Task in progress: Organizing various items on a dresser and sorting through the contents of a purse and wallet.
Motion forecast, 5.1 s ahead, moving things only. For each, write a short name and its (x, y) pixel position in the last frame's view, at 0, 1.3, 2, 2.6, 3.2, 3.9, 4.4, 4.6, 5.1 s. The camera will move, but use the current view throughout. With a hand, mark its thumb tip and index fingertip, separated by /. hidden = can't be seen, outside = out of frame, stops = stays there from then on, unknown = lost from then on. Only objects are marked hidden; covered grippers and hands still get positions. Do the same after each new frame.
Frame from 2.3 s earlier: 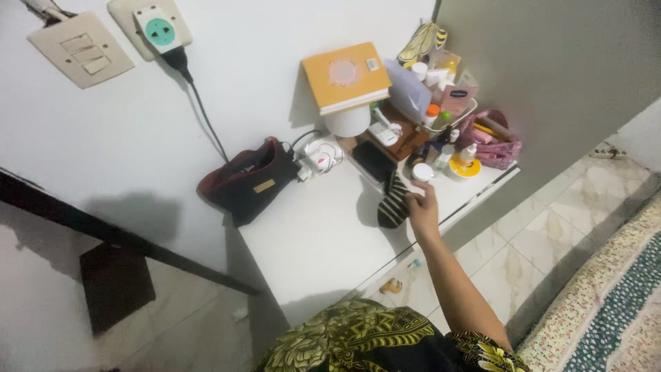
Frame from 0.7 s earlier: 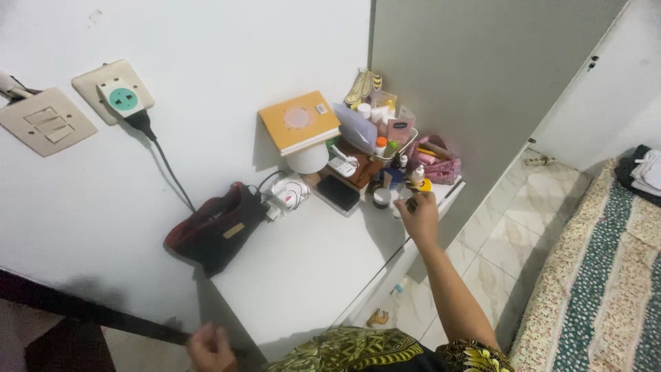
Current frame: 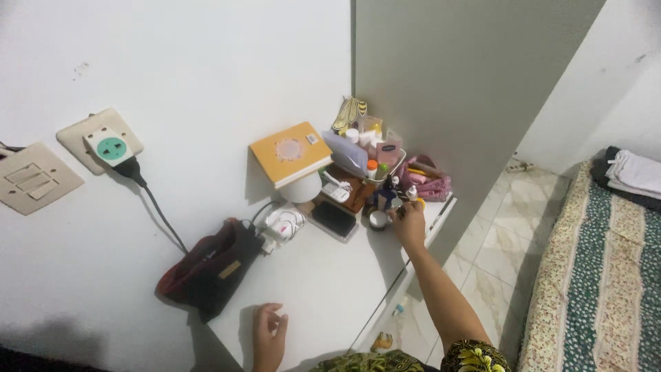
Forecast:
black striped sock: (401, 210) (369, 230) (369, 229) (332, 314) (309, 337) (297, 346) stops
small yellow bottle with dark cap: hidden hidden hidden (315, 294) (292, 337) (286, 325) (283, 332) stops
left hand: (287, 319)/(282, 309) (287, 314)/(288, 310) (289, 315)/(290, 311) (301, 322)/(294, 301) (299, 347)/(304, 334) (290, 332)/(298, 327) (295, 341)/(295, 325) stops
right hand: (389, 212)/(401, 207) (369, 202)/(373, 193) (368, 202)/(374, 199) (323, 291)/(321, 281) (301, 329)/(307, 307) (287, 366)/(299, 325) (288, 360)/(300, 326) (288, 360)/(298, 329) (295, 357)/(293, 332)

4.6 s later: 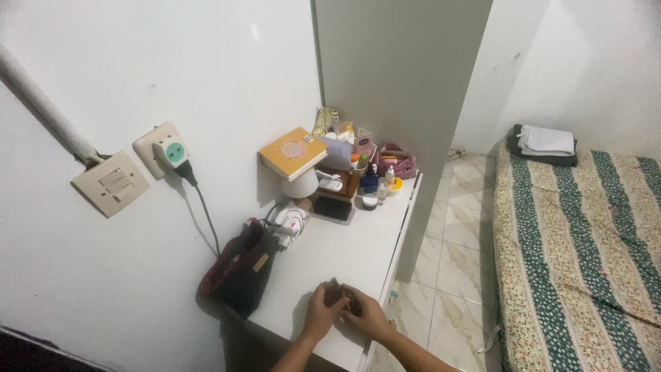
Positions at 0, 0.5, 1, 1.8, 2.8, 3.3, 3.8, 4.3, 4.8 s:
black striped sock: (351, 301) (350, 299) (353, 304) (355, 311) (352, 307) (352, 304) (359, 318) (355, 311) (359, 304)
small yellow bottle with dark cap: (332, 295) (333, 292) (333, 293) (335, 299) (334, 296) (333, 298) (336, 302) (267, 303) (273, 298)
left hand: (346, 299)/(340, 290) (343, 300)/(341, 288) (345, 300)/(342, 293) (352, 303)/(343, 299) (348, 298)/(343, 295) (358, 308)/(339, 295) (362, 305)/(347, 297) (288, 297)/(272, 303) (288, 297)/(259, 304)
right hand: (344, 313)/(342, 288) (350, 307)/(340, 290) (348, 310)/(346, 298) (351, 316)/(353, 302) (353, 308)/(356, 300) (345, 319)/(348, 300) (357, 314)/(358, 299) (354, 314)/(358, 303) (355, 302)/(358, 295)

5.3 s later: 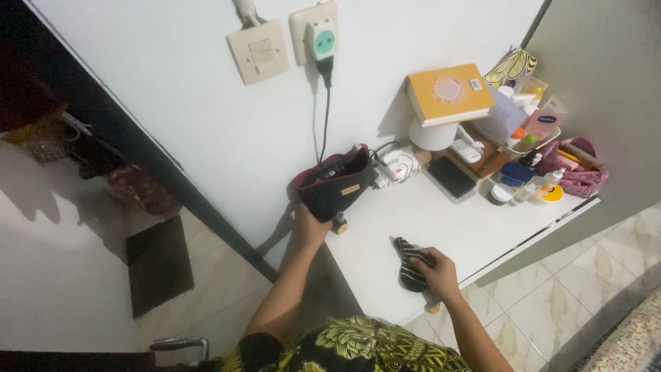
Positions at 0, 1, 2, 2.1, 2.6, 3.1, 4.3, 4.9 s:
black striped sock: (412, 267) (414, 268) (421, 252) stops
black purse with red trim: (335, 183) (331, 183) (334, 186) (327, 187) (324, 181) (340, 186) (335, 189) (349, 190)
dark brown wallet: hidden hidden hidden hidden (330, 184) (401, 190) (400, 207) (400, 207)
left hand: (332, 219)/(312, 202) (318, 205)/(299, 196) (334, 207)/(320, 196) (333, 209)/(320, 197) (328, 211)/(318, 199) (331, 217)/(326, 207) (343, 230)/(328, 222) (340, 225)/(327, 220)
right hand: (408, 261)/(415, 256) (413, 263)/(418, 259) (367, 201)/(368, 190) (354, 185)/(355, 182) (351, 179)/(347, 172) (425, 210)/(434, 198) (350, 204)/(352, 202) (429, 213)/(432, 193)

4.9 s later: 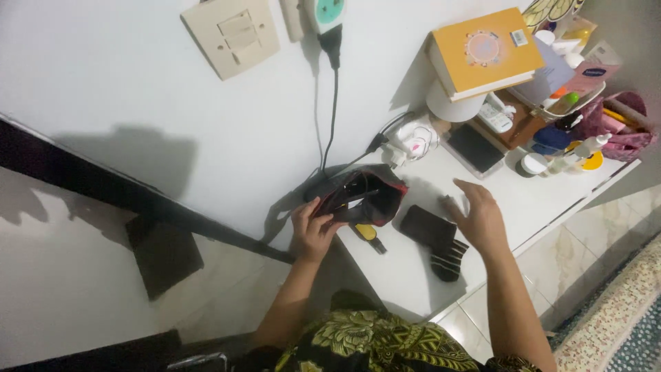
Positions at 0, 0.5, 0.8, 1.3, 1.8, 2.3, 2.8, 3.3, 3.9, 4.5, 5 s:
black purse with red trim: (362, 198) (348, 200) (348, 199) (356, 197) (359, 198) (361, 190) (356, 189) (336, 174) (330, 161) (332, 161) (324, 165)
purple banknote: (450, 206) (450, 206) (450, 206) (450, 206) (450, 206) (450, 206) (450, 206) (450, 206) (450, 206) (450, 206) (432, 206)
left hand: (347, 220)/(332, 217) (343, 222)/(329, 222) (339, 223)/(325, 222) (341, 217)/(324, 220) (338, 217)/(322, 219) (342, 216)/(324, 217) (338, 210)/(321, 212) (316, 180)/(303, 183) (314, 179)/(282, 173) (328, 187)/(283, 178) (323, 194)/(280, 189)
right hand: (450, 203)/(453, 179) (362, 203)/(366, 209) (357, 198)/(359, 195) (389, 196)/(373, 192) (400, 212)/(394, 201) (348, 201)/(353, 204) (359, 209)/(359, 203) (345, 171)/(341, 156) (346, 152)/(367, 123) (411, 188)/(415, 174) (433, 215)/(442, 204)

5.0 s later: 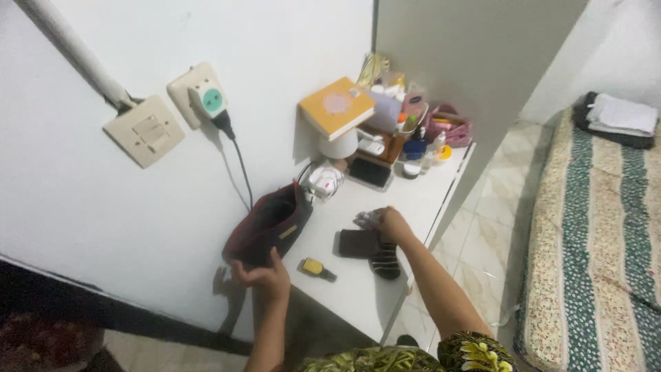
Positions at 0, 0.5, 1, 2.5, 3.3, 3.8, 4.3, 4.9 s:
black purse with red trim: (268, 227) (270, 228) (270, 228) (270, 228) (303, 241) (294, 234) (281, 231) (283, 229)
purple banknote: (369, 219) (363, 218) (365, 233) (375, 214) (393, 206) hidden hidden hidden
left hand: (275, 247)/(235, 258) (343, 252)/(326, 238) (360, 242)/(360, 242) (364, 217)/(357, 208) (345, 247)/(348, 240) (337, 233)/(330, 220) (325, 212)/(320, 211) (301, 201)/(300, 206)
right hand: (372, 224)/(374, 214) (367, 228)/(371, 227) (369, 247)/(380, 237) (391, 218)/(387, 206) (402, 207)/(392, 185) (337, 218)/(337, 214) (328, 212)/(325, 208) (323, 201)/(324, 199)

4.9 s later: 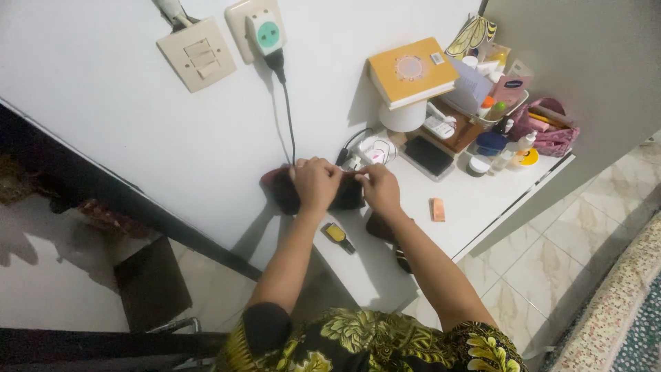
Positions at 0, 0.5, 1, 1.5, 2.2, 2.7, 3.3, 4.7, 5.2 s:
black purse with red trim: (312, 190) (318, 179) (320, 175) (314, 181) (314, 189) (314, 189) (311, 175) (305, 176) (305, 176)
purple banknote: hidden hidden hidden (420, 227) (391, 222) (387, 225) (409, 233) (410, 239) (384, 239)
left hand: (335, 169)/(333, 174) (302, 168)/(304, 174) (308, 172)/(295, 173) (321, 188)/(310, 179) (395, 239)/(387, 220) (368, 218)/(369, 206) (313, 177)/(300, 162) (355, 216)/(352, 199) (382, 247)/(392, 230)
right hand: (358, 177)/(360, 175) (348, 149)/(350, 149) (350, 142)/(356, 136) (416, 218)/(421, 206) (393, 228)/(404, 211) (401, 229)/(401, 217) (416, 234)/(414, 219) (415, 233)/(414, 228) (394, 246)/(391, 241)

